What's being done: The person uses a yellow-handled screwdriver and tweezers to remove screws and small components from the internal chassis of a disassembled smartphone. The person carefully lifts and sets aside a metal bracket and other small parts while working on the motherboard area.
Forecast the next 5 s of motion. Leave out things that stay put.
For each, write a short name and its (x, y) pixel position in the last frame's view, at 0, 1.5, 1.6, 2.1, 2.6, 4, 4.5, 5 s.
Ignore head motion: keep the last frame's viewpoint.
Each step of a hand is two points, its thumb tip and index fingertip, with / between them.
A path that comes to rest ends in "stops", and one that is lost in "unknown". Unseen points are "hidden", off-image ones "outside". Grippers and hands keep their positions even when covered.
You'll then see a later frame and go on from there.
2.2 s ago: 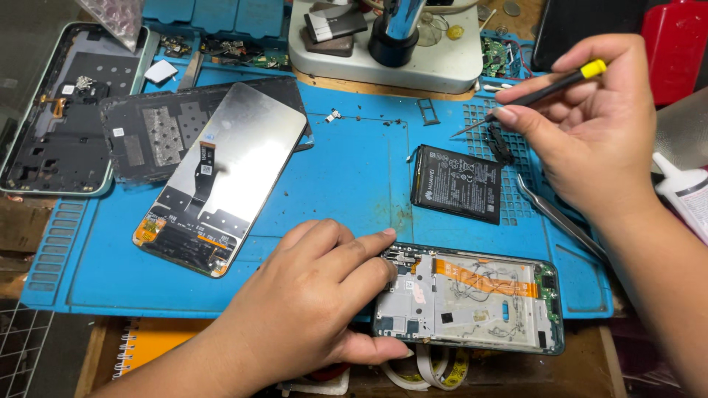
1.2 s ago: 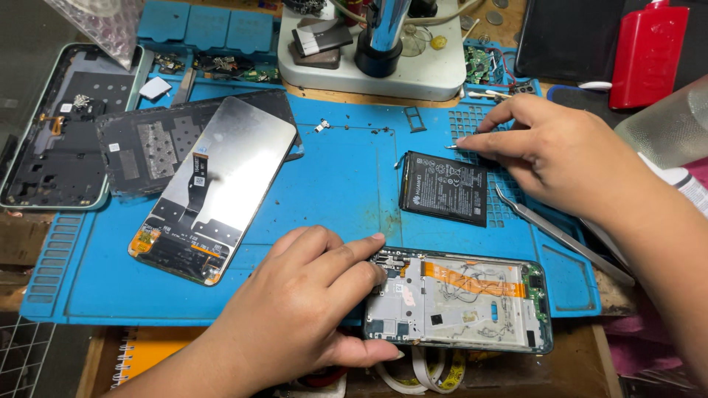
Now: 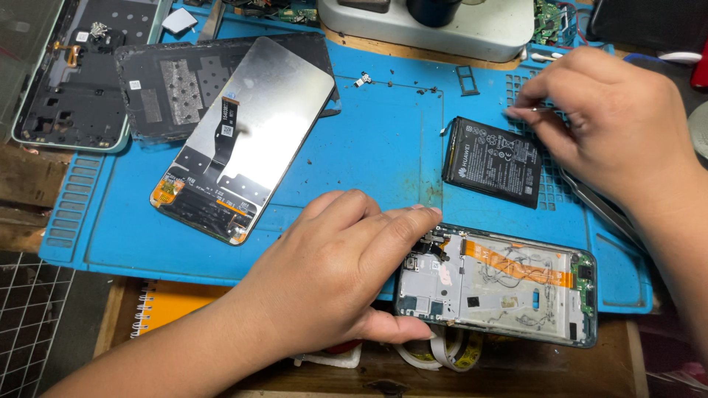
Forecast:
yellow-capped precision screwdriver: (564, 112) (533, 249) (523, 258) (508, 238) (508, 237) hidden hidden (595, 192)
open phone chassis with orange ribbon cable: (496, 284) (484, 287) (482, 286) (487, 285) (488, 285) (498, 280) (502, 285) (515, 299)
black Huawei battery: (492, 161) (492, 161) (492, 161) (492, 161) (492, 161) (492, 161) (492, 161) (502, 177)
left hand: (423, 341)/(430, 213) (423, 343)/(429, 214) (420, 345)/(428, 216) (399, 267)/(416, 236) (392, 266)/(412, 240) (392, 282)/(414, 243) (392, 270)/(403, 239) (409, 286)/(417, 261)
right hand: (522, 110)/(526, 96) (484, 280)/(445, 250) (485, 275)/(453, 245) (457, 253)/(447, 236) (454, 253)/(447, 233) (593, 286)/(600, 231) (627, 285)/(652, 203) (526, 229)/(535, 144)

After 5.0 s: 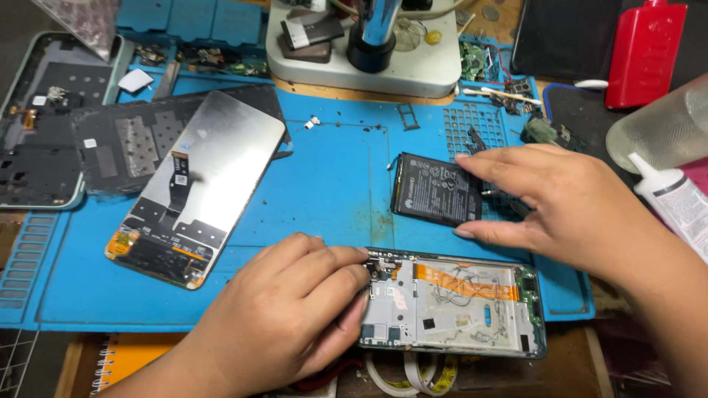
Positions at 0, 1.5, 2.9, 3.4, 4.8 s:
yellow-capped precision screwdriver: (514, 196) (543, 146) (535, 165) (586, 103) hidden
open phone chassis with orange ribbon cable: (451, 302) (435, 296) (447, 292) (448, 291) (420, 287)
narrow black plastic bracket: (476, 142) (476, 142) (473, 134) (498, 125) (577, 251)
black Huawei battery: (437, 190) (419, 192) stops
left hand: (358, 304)/(361, 278) (353, 298)/(351, 275) (355, 299)/(358, 269) (357, 297)/(359, 267) (369, 350)/(341, 210)
right hand: (464, 235)/(460, 158) (497, 149)/(490, 122) (501, 162)/(492, 145) (531, 121)/(526, 100) (618, 245)/(604, 234)

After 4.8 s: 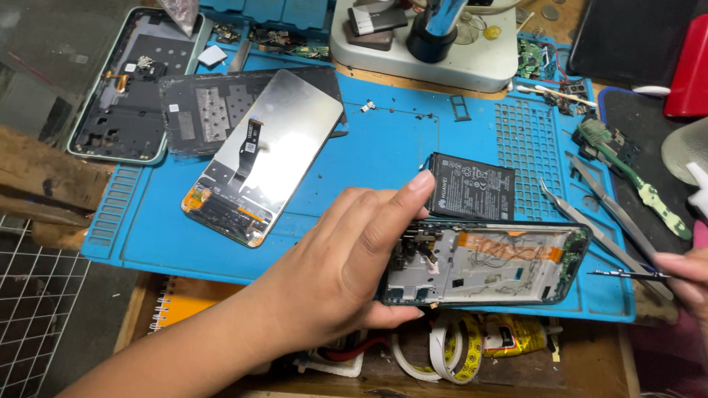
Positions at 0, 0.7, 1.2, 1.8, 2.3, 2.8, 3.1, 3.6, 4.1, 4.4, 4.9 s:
yellow-capped precision screwdriver: hidden hidden hidden hidden hidden (585, 245) (571, 238) hidden hidden hidden outside
open phone chassis with orange ribbon cable: (482, 263) (435, 255) (439, 260) (434, 254) stops
narrow black plastic bracket: (628, 274) (622, 292) (571, 268) (521, 265) (563, 243) (521, 253) (524, 250) (576, 232) (552, 239) stops
left hand: (417, 323)/(424, 176) (370, 304)/(393, 204) (372, 318)/(397, 193) (477, 329)/(509, 244) (490, 325)/(502, 244) (489, 325)/(499, 247) (491, 323)/(508, 240) (489, 326)/(510, 239) (486, 321)/(500, 240) stops
right hand: (677, 272)/(661, 259) (667, 283)/(663, 260) (596, 252)/(592, 237) (538, 254)/(536, 239) (585, 240)/(583, 218) (539, 241)/(536, 220) (533, 237)/(521, 218) (598, 228)/(587, 210) (643, 205)/(628, 190) outside (636, 159)/(590, 141)

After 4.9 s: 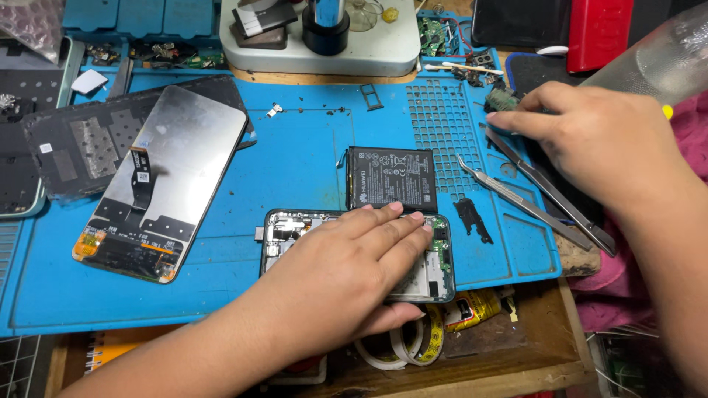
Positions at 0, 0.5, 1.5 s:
yellow-capped precision screwdriver: (619, 113) (612, 94) (521, 282)
green toothbrush: (509, 106) (565, 114) (523, 125)
black plastic phone component: (522, 106) (523, 103) (436, 262)
right hand: (540, 128)/(497, 117) (572, 90)/(560, 83) (473, 303)/(449, 283)

